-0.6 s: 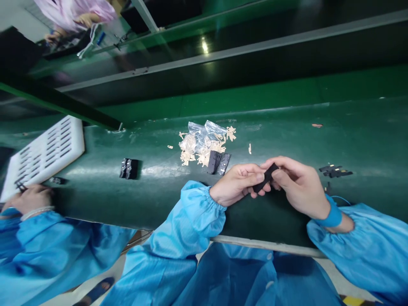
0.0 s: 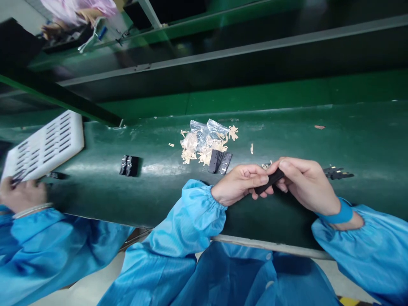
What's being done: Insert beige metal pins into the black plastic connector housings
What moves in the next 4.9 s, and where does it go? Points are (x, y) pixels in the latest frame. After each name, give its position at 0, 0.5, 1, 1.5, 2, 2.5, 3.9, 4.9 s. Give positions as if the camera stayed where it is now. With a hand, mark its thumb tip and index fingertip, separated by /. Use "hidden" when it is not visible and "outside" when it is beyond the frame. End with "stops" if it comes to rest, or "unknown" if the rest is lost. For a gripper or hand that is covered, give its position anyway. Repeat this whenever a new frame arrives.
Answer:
black plastic housing: (269, 181) (269, 184) (283, 183) (262, 171) (339, 97) stops
black plastic housing: hidden hidden hidden hidden hidden (230, 152) (254, 160) (248, 162)
small black and gold flex connector strip: hidden hidden hidden hidden (298, 169) (298, 169) (316, 167) (263, 165)
left hand: (273, 179)/(267, 183) (273, 180)/(268, 181) (270, 182)/(277, 184) (260, 165)/(261, 168) (230, 163)/(228, 161) (234, 153)/(232, 152) (254, 163)/(256, 163) (266, 164)/(255, 169)
right hand: (278, 164)/(268, 174) (277, 167)/(267, 176) (286, 165)/(264, 180) (278, 160)/(282, 160) (303, 143)/(300, 135) (309, 169)/(311, 170) (312, 169)/(316, 168) (268, 167)/(257, 167)

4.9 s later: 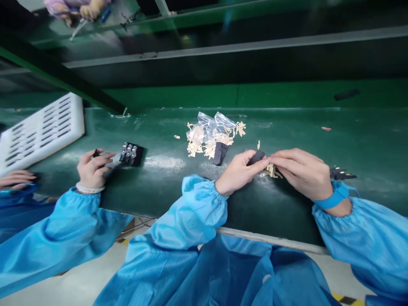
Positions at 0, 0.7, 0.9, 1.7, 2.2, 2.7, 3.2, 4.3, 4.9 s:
black plastic housing: (256, 158) (253, 157) (261, 164) (253, 157) (258, 164) (261, 168) (249, 158) (258, 169) (265, 173)
small black and gold flex connector strip: (270, 162) (269, 163) (273, 159) (282, 161) (273, 166) (272, 166) (267, 158) (268, 156) (283, 158)
left hand: (274, 160)/(262, 166) (266, 160)/(260, 158) (266, 166)/(270, 165) (255, 162)/(255, 167) (270, 168)/(267, 167) (263, 171)/(269, 167) (257, 160)/(260, 156) (261, 163)/(261, 161) (273, 176)/(271, 162)
right hand: (274, 164)/(263, 163) (270, 167)/(270, 169) (271, 166)/(271, 168) (285, 163)/(286, 168) (278, 169)/(278, 173) (274, 167)/(271, 169) (287, 162)/(284, 167) (276, 162)/(273, 163) (278, 162)/(284, 166)

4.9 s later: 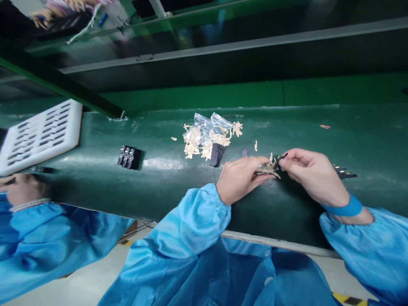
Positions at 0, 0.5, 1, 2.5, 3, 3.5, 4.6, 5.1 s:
black plastic housing: (263, 173) (267, 164) (268, 165) (268, 166) (268, 164) (268, 163) (267, 165) (269, 168)
left hand: (271, 176)/(268, 163) (270, 170)/(276, 158) (272, 173)/(279, 158) (273, 174)/(280, 162) (274, 172)/(272, 169) (275, 170)/(272, 169) (268, 171)/(268, 167) (268, 173)/(270, 169)

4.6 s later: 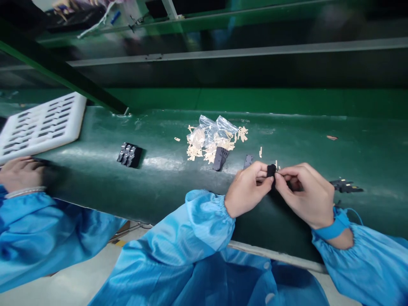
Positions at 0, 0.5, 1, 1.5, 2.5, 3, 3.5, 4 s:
black plastic housing: (271, 173) (274, 176) (273, 173) (275, 172) (275, 184) stops
left hand: (272, 179)/(272, 175) (272, 181)/(275, 177) (271, 180)/(273, 172) (275, 177)/(274, 171) (280, 184)/(273, 178) (278, 180)/(274, 175) (279, 182)/(275, 178) (281, 185)/(275, 179)
right hand: (279, 177)/(280, 176) (281, 176)/(285, 180) (280, 173)/(285, 168) (281, 173)/(285, 177) (286, 177)/(285, 181) (284, 178)/(282, 178) (292, 172)/(294, 177) (291, 171)/(292, 176)

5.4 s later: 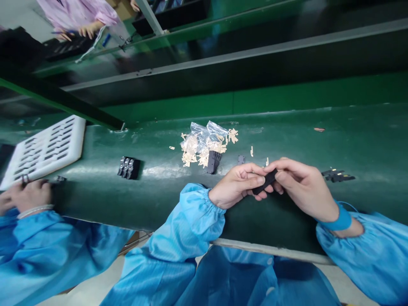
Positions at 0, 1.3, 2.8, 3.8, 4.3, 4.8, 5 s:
black plastic housing: (265, 182) (316, 111) stops
black plastic housing: (242, 160) hidden (254, 167) (255, 172) (250, 167) (253, 171) (255, 172)
small black and gold flex connector strip: hidden (291, 176) (268, 167) (267, 170) (270, 169) (266, 169) (266, 170)
left hand: (267, 180)/(266, 176) (255, 165)/(246, 155) (268, 170)/(260, 174) (260, 173)/(258, 178) (260, 170)/(262, 161) (262, 173)/(264, 170) (264, 176)/(266, 174)
right hand: (273, 173)/(265, 172) (296, 141)/(293, 142) (270, 170)/(273, 168) (267, 175)/(266, 177) (275, 170)/(274, 176) (271, 173)/(268, 173) (270, 174)/(267, 174)

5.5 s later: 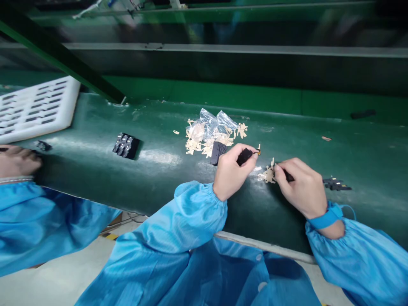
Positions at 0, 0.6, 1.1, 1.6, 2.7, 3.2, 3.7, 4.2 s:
black plastic housing: (245, 156) (265, 177) (264, 165) (270, 167) (271, 168) (268, 167) (269, 168) (272, 171)
small black and gold flex connector strip: (256, 152) (275, 167) (284, 166) (282, 168) (280, 169) (277, 166) (277, 167) hidden
left hand: (255, 155)/(255, 155) (269, 175)/(266, 172) (266, 173)/(272, 168) (272, 179)/(278, 165) (273, 179)/(278, 166) (273, 172)/(269, 171) (273, 175)/(269, 167) (274, 180)/(269, 172)
right hand: (278, 169)/(276, 174) (278, 167)/(277, 180) (278, 169)/(280, 170) (274, 171)/(277, 171) (275, 171)/(279, 173) (286, 169)/(296, 156) (277, 172)/(276, 165) (279, 172)/(281, 176)

